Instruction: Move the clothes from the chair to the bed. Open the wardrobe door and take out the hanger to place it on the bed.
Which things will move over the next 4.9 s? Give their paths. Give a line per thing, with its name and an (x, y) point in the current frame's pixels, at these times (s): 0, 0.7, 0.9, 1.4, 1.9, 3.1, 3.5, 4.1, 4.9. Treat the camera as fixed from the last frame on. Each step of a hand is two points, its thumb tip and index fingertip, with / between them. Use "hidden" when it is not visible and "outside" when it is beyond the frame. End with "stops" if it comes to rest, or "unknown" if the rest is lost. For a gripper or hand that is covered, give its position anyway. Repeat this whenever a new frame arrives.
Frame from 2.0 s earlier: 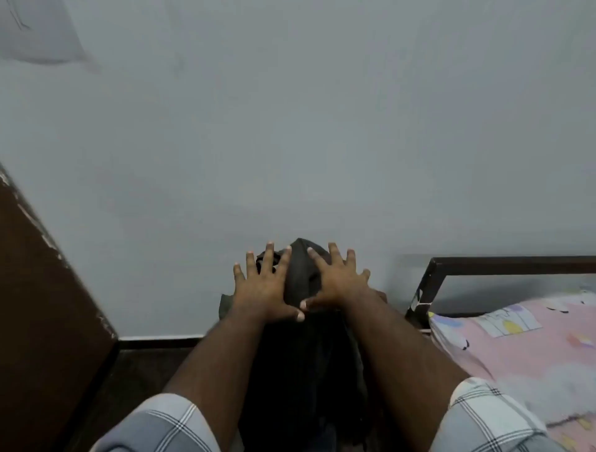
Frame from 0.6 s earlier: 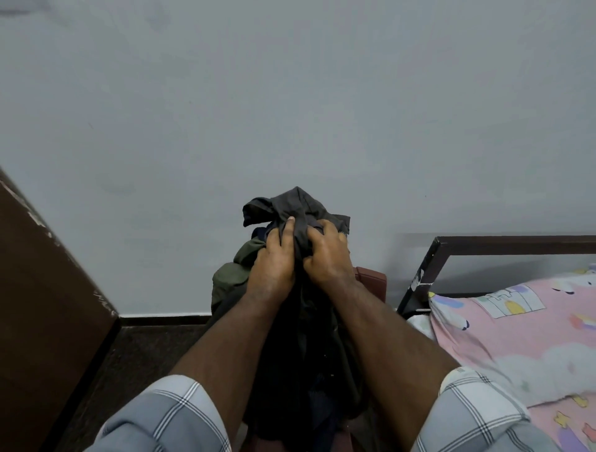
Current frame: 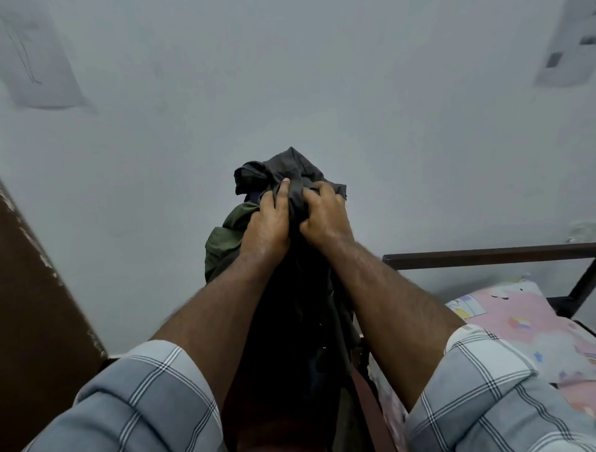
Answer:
pile of dark clothes: (287, 280) outside outside hidden hidden hidden hidden hidden hidden
black shirt: (298, 275) outside hidden hidden hidden hidden hidden hidden hidden
left hand: (282, 225)/(282, 179) (547, 331)/(588, 251) outside unknown
right hand: (311, 218)/(299, 194) outside outside unknown

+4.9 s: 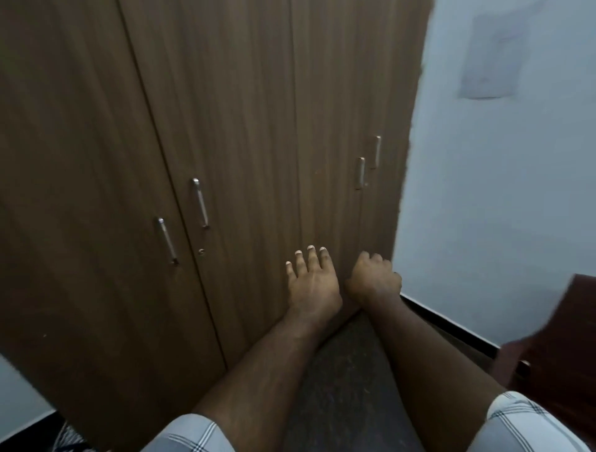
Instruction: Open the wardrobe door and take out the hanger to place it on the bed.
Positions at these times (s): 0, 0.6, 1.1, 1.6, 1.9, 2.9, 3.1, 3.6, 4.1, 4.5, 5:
wooden wardrobe door: (88, 214) (88, 214) (68, 199) (60, 207) (74, 220) outside outside outside outside stops
wooden wardrobe door: (237, 177) (237, 177) (237, 177) (237, 177) (237, 177) (237, 177) (237, 177) (237, 177) (237, 177) (237, 177) (247, 169)
left hand: (327, 280)/(318, 245) (182, 239)/(160, 221) (170, 222)/(165, 225) (175, 235)/(166, 232) (171, 252)/(164, 247) outside outside outside (82, 403)/(24, 356) (208, 263)/(185, 232) (199, 218)/(180, 203)
right hand: (352, 275)/(365, 259) (199, 241)/(197, 235) (196, 212)/(201, 202) (203, 217)/(213, 201) (178, 225)/(179, 218) outside outside outside (45, 360)/(63, 314) (206, 246)/(207, 225) (201, 207)/(202, 197)

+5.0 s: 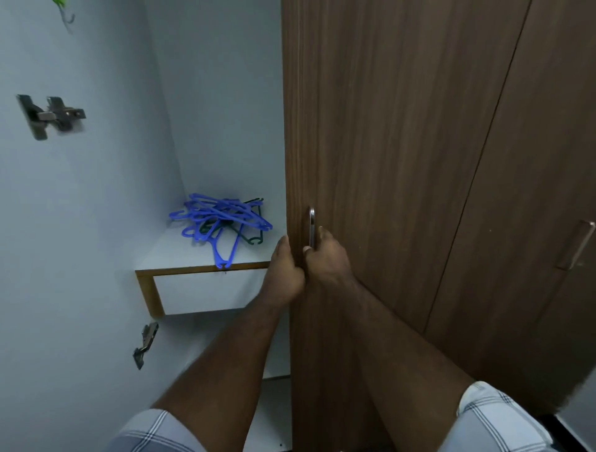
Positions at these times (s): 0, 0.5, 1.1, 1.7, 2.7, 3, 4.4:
wooden wardrobe door: (382, 210) (406, 226) (427, 239) (510, 251) (546, 245) (531, 259) (531, 259)
left hand: (303, 259)/(289, 233) (300, 256)/(295, 246) (405, 343)/(407, 345) outside (511, 378)/(494, 311) (368, 318)/(351, 268) (217, 204)/(188, 207)
right hand: (307, 247)/(315, 233) (322, 246)/(318, 258) (428, 331)/(450, 306) outside (558, 349)/(594, 298) (378, 295)/(395, 257) (243, 211)/(252, 222)

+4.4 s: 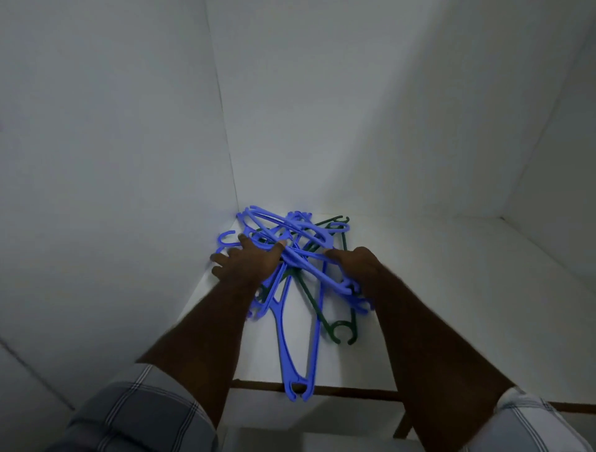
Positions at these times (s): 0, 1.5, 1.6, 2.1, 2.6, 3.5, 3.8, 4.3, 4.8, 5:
bunch of blue and green hangers: (293, 266) (308, 269) (310, 268) (380, 281) outside hidden hidden hidden hidden hidden
left hand: (284, 240)/(240, 237) (322, 272)/(287, 251) (327, 270)/(295, 244) (401, 288)/(352, 249) outside/(442, 370) unknown
right hand: (326, 253)/(342, 276) (313, 254)/(312, 261) (320, 256)/(321, 261) (394, 275)/(394, 282) outside unknown

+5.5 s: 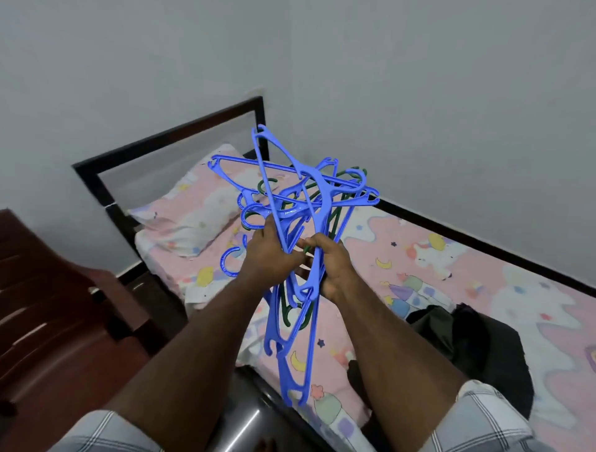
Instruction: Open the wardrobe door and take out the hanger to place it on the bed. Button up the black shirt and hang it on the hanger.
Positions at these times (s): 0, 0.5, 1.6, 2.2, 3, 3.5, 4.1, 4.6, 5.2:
pile of dark clothes: (470, 359) (470, 359) (470, 359) (470, 359) (437, 383) (480, 398) (515, 419) (529, 400) (529, 400)
black shirt: (498, 363) (498, 363) (498, 363) (498, 363) (453, 398) (492, 410) (505, 414) (486, 350) (403, 322)
bunch of blue and green hangers: (296, 233) (308, 246) (293, 256) (291, 249) stops
left hand: (301, 252)/(272, 213) (305, 250)/(291, 222) (294, 255)/(286, 244) (332, 269)/(335, 254) (446, 335)/(407, 328) unknown
right hand: (305, 242)/(302, 248) (306, 247)/(314, 248) (304, 253)/(309, 258) (338, 266)/(351, 267) (489, 359)/(528, 373) (524, 365)/(560, 381) (549, 376)/(556, 383) (415, 284)/(421, 308) (372, 270)/(381, 263)

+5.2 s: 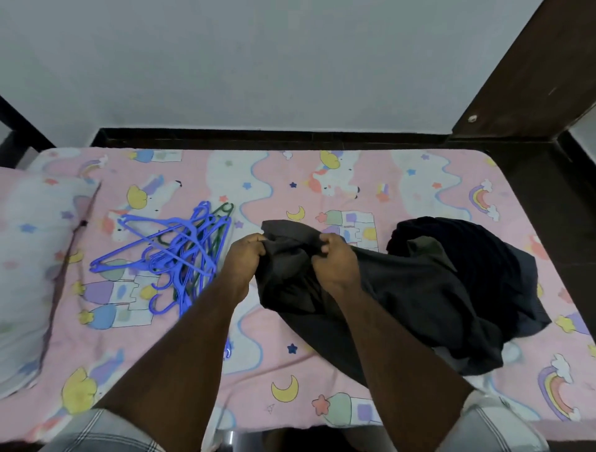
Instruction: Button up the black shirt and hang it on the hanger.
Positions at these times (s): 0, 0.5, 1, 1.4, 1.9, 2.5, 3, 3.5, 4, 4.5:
black shirt: (382, 298) (328, 269) (343, 251) (335, 221) (294, 176) (307, 167) (316, 148) (313, 217) (306, 243) (301, 250)
left hand: (260, 258)/(272, 253) (275, 204)/(270, 179) (264, 111)/(284, 129) (295, 81)/(304, 88) outside/(264, 13) (250, 110)/(229, 113) (229, 2)/outside (279, 132)/(285, 121) (290, 215)/(277, 197) (269, 237)/(249, 234)
right hand: (318, 259)/(320, 240) (302, 197)/(285, 197) (263, 147)/(273, 143) (307, 85)/(296, 70) (344, 45)/(332, 45) outside outside (347, 126)/(342, 115) (328, 215)/(333, 199) (312, 229)/(322, 223)

